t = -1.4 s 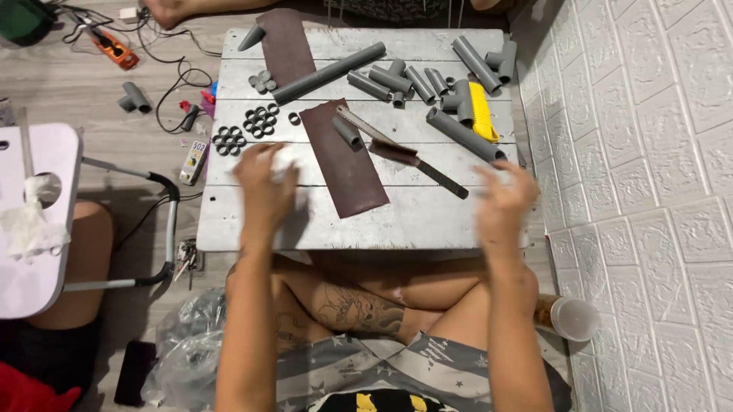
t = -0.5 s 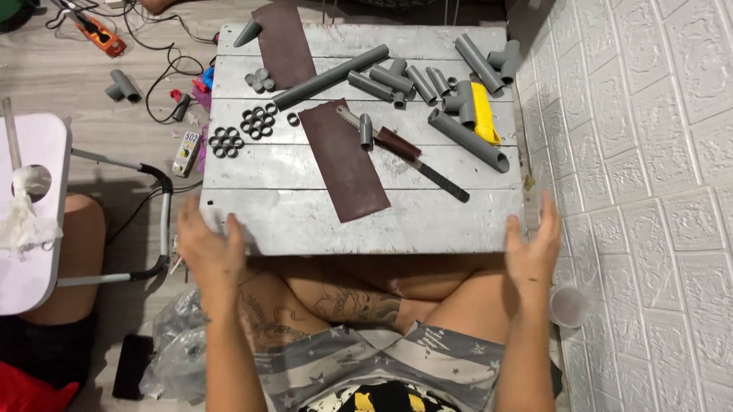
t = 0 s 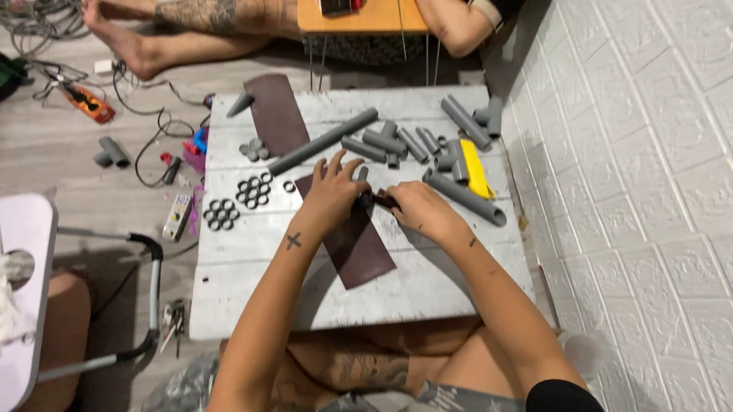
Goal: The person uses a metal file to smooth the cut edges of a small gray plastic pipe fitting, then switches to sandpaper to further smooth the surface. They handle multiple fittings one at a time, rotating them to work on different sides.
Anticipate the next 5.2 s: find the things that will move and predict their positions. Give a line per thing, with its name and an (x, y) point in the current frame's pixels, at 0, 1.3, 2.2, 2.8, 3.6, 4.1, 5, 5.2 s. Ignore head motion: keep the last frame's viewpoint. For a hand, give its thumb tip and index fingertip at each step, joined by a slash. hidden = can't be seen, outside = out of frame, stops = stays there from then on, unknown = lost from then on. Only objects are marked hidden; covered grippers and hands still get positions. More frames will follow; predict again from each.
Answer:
short gray pipe piece with angled cut: (362, 180) (362, 158) (355, 154) (364, 157) (358, 159) (354, 148) (351, 167) (351, 162)
small folded brown sandpaper: (386, 200) (371, 152) (392, 150) (386, 162) (281, 251) (377, 166) (364, 158) (362, 153)
left hand: (344, 205)/(363, 189) (365, 167)/(358, 162) (363, 164)/(356, 159) (371, 168)/(368, 163) (364, 172)/(362, 159) (364, 160)/(360, 155) (368, 167)/(357, 160) (365, 165)/(355, 161)
right hand: (395, 210)/(389, 197) (382, 190)/(369, 149) (396, 169)/(390, 143) (383, 171)/(388, 161) (319, 247)/(266, 240) (376, 175)/(371, 152) (381, 175)/(364, 150) (379, 174)/(362, 146)

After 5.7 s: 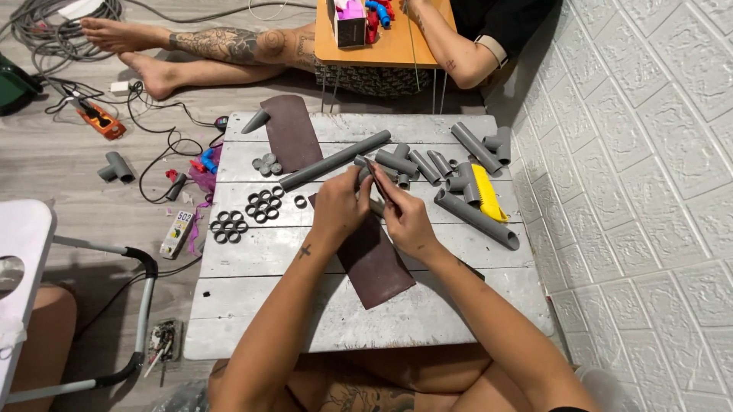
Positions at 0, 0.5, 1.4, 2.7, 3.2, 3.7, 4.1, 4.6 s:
short gray pipe piece with angled cut: (362, 172) (366, 187) (348, 185) (375, 223) (375, 223) (375, 223) (375, 223) (365, 176)
small folded brown sandpaper: (379, 183) (378, 181) (380, 198) (380, 198) (380, 198) (380, 198) (380, 198) (381, 182)
left hand: (374, 181)/(364, 178) (376, 184)/(367, 184) (356, 178)/(354, 155) outside outside outside (371, 255)/(366, 251) (363, 189)/(362, 171)
right hand: (391, 198)/(375, 165) (390, 199)/(372, 165) (419, 217)/(417, 212) outside outside outside outside (387, 202)/(395, 196)

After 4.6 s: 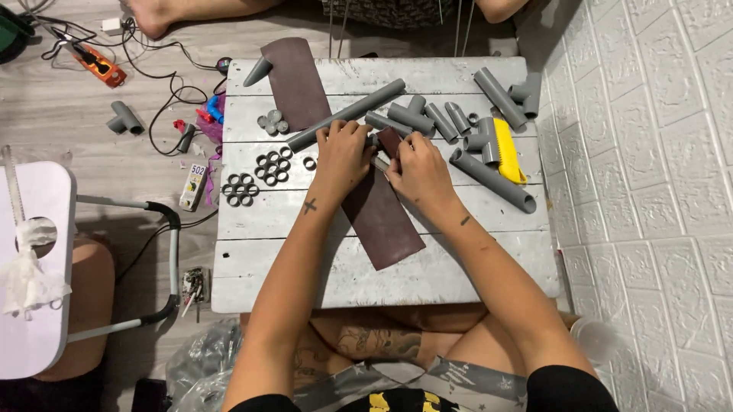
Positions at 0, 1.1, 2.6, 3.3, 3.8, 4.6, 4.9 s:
short gray pipe piece with angled cut: (370, 142) (382, 149) (385, 148) (385, 146) (378, 141) (380, 144) (373, 139)
small folded brown sandpaper: (389, 143) (394, 130) (395, 131) (407, 135) (398, 136) (395, 133) (390, 136)
left hand: (370, 150)/(369, 130) (390, 144)/(386, 137) (392, 144)/(389, 132) (390, 140)/(390, 127) (387, 138)/(385, 129) stops
right hand: (395, 164)/(404, 159) (402, 155)/(388, 117) (410, 139)/(396, 122) (407, 142)/(403, 118) (402, 152)/(397, 119) (399, 152)/(393, 120) (395, 154)/(389, 120)

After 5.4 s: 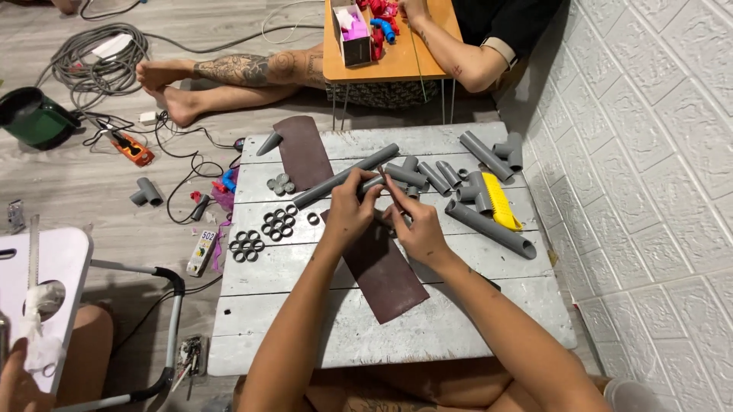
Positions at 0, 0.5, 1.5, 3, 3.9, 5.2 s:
short gray pipe piece with angled cut: (370, 184) (381, 189) (381, 186) (377, 180) (373, 178) (360, 255)
small folded brown sandpaper: (391, 190) (395, 186) (396, 185) (396, 192) (395, 189) (430, 232)
left hand: (385, 190)/(382, 181) (390, 191)/(387, 182) (392, 188)/(386, 184) (391, 187)/(384, 181) (387, 186)/(380, 179) (378, 258)/(374, 234)
right hand: (394, 205)/(387, 172) (401, 204)/(390, 169) (399, 205)/(391, 167) (400, 203)/(392, 167) (402, 204)/(390, 168) (431, 246)/(430, 226)

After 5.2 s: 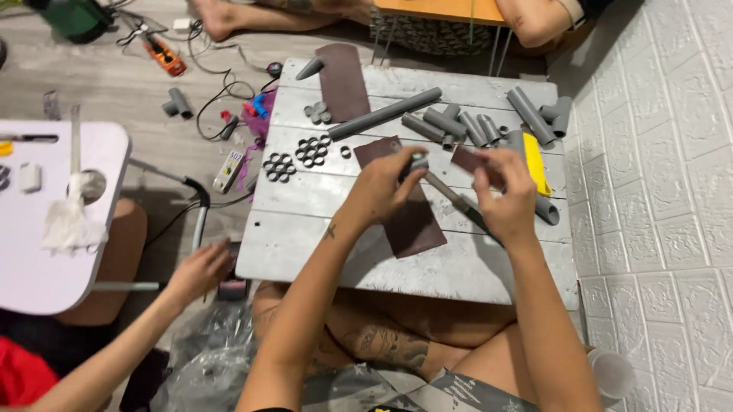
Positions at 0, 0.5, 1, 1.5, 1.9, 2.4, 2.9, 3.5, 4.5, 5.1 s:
short gray pipe piece with angled cut: (413, 165) (359, 243) (353, 229) (353, 229) (353, 229) (353, 229) (374, 249) (435, 122) (441, 128) (451, 135)
small folded brown sandpaper: (473, 164) (456, 204) (456, 204) (456, 204) (456, 204) (456, 204) (456, 204) (457, 173) (457, 128) (457, 127)
low white plank table: (413, 174) (413, 174) (423, 164) (424, 159) (412, 166) (404, 172) (412, 170) stops
left hand: (423, 175)/(424, 152) (371, 252)/(371, 230) (303, 278)/(262, 253) (286, 276)/(267, 258) (274, 275)/(261, 261) (272, 268)/(253, 259) (375, 254)/(380, 232) (434, 131)/(437, 121) (446, 134)/(445, 132) (452, 141)/(445, 139)
right hand: (473, 176)/(477, 156) (560, 281)/(585, 260) (582, 267)/(584, 246) (578, 252)/(573, 250) (565, 259)/(566, 254) (552, 267)/(559, 254) (469, 246)/(474, 226) (460, 186)/(459, 164) (458, 150)/(454, 113) (455, 155)/(451, 117)

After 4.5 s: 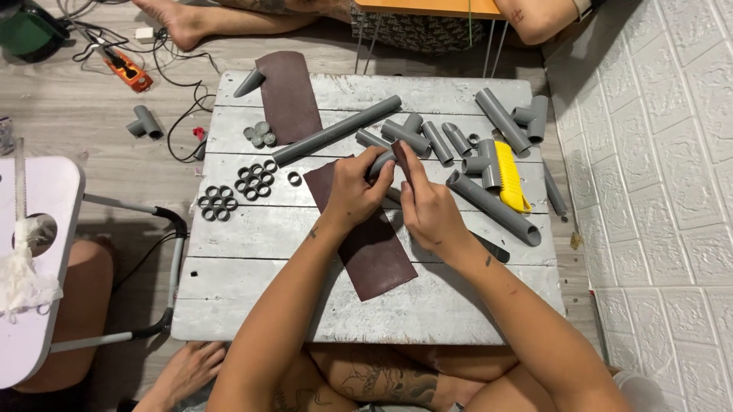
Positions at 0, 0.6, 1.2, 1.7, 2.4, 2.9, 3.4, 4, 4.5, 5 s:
short gray pipe piece with angled cut: (380, 164) (394, 170) (392, 170) (390, 171) (374, 159) (369, 158) (364, 164) (368, 169) (154, 296) (179, 301)
small folded brown sandpaper: (401, 160) (404, 157) (400, 157) (405, 159) (391, 164) (391, 160) (389, 164) (399, 166) (579, 284) (590, 282)
left hand: (394, 164)/(395, 161) (403, 171)/(397, 168) (400, 170)/(393, 167) (402, 170)/(395, 167) (387, 165)/(382, 144) (383, 162)/(376, 140) (383, 164)/(372, 145) (386, 173)/(378, 150) (169, 281)/(161, 268) (200, 280)/(191, 267)
right hand: (409, 182)/(399, 140) (409, 186)/(400, 142) (407, 189)/(399, 145) (407, 184)/(398, 140) (398, 179)/(388, 141) (401, 173)/(394, 141) (403, 175)/(390, 143) (417, 175)/(399, 143) (583, 287)/(566, 269) (601, 283)/(584, 260)

